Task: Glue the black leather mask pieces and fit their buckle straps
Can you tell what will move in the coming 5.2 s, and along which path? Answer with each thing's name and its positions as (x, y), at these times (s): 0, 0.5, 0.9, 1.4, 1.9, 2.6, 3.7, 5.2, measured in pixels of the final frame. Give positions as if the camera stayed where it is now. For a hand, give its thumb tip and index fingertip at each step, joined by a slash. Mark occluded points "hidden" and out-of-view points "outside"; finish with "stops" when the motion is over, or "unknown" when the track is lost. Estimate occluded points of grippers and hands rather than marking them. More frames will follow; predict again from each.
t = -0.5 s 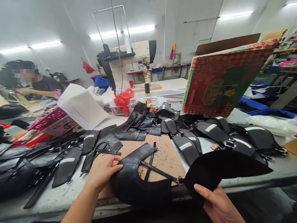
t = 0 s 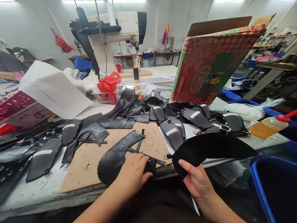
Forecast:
curved black leather piece with straps: (114, 161) (116, 158) (118, 156) (119, 155) (119, 153) (119, 151) (120, 150) (117, 145)
black leather piece with buckles: (209, 151) (183, 140) (180, 140) (180, 140) (179, 140) (178, 139) (174, 137) (155, 145)
left hand: (148, 176)/(150, 164) (153, 157)/(158, 152) (153, 159)/(154, 153) (153, 157)/(154, 154) (153, 157)/(152, 153) (161, 150)/(157, 151) (163, 145)/(159, 147) (151, 147)/(150, 152)
right hand: (180, 158)/(179, 148) (165, 153)/(163, 146) (161, 152)/(163, 148) (161, 151)/(164, 148) (160, 150)/(163, 146) (160, 149)/(160, 144) (161, 148)/(162, 146) (169, 148)/(167, 145)

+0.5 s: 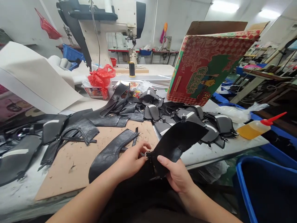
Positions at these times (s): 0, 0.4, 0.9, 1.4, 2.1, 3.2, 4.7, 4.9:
curved black leather piece with straps: (106, 160) (108, 158) (109, 157) (109, 155) (110, 153) (110, 152) (107, 146) (105, 144)
black leather piece with buckles: (179, 141) (176, 141) (175, 141) (174, 141) (174, 140) (169, 138) (149, 146) (146, 160)
left hand: (146, 159)/(152, 153) (146, 161)/(148, 155) (147, 159)/(147, 156) (147, 159)/(146, 155) (155, 151)/(152, 152) (158, 147)/(154, 148) (146, 149)/(143, 154) (136, 163)/(134, 165)
right hand: (160, 156)/(158, 147) (156, 154)/(158, 149) (156, 153)/(158, 149) (154, 152)/(157, 147) (154, 151)/(154, 145) (156, 150)/(156, 147) (164, 149)/(161, 146) (172, 139)/(168, 139)

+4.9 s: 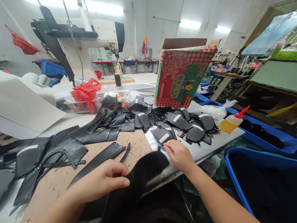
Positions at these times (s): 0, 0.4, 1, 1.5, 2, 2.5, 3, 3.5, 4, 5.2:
curved black leather piece with straps: (95, 165) (91, 170) (109, 174) (130, 166) (141, 200) (149, 190) (138, 210) (134, 217) (138, 213) (130, 193)
black leather piece with buckles: (142, 173) (119, 211) outside outside outside outside outside outside outside outside
left hand: (131, 179)/(129, 182) outside outside outside outside outside outside outside outside outside
right hand: (165, 146)/(161, 145) (123, 172)/(124, 163) (145, 181)/(151, 181) (136, 204)/(134, 202) (128, 219)/outside outside (128, 213)/outside outside (134, 221)/outside (135, 221)/outside

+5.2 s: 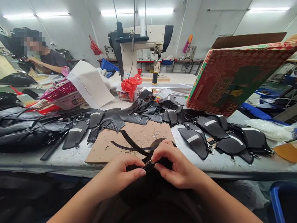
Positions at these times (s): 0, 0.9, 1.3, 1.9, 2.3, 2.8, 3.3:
curved black leather piece with straps: (159, 147) (165, 139) (164, 138) (165, 138) (159, 140) (155, 140) (154, 140)
black leather piece with buckles: (146, 185) (159, 179) (161, 176) (165, 178) (163, 174) stops
left hand: (144, 170)/(147, 171) (158, 163)/(159, 165) (157, 161)/(158, 164) (163, 163)/(163, 159) (160, 161)/(154, 170) (159, 159)/(159, 152) (159, 157)/(158, 149)
right hand: (159, 164)/(155, 163) (163, 164)/(170, 165) (165, 165)/(168, 165) (167, 160)/(169, 165) (172, 156)/(171, 162) (165, 156)/(168, 157) (164, 156)/(164, 156)

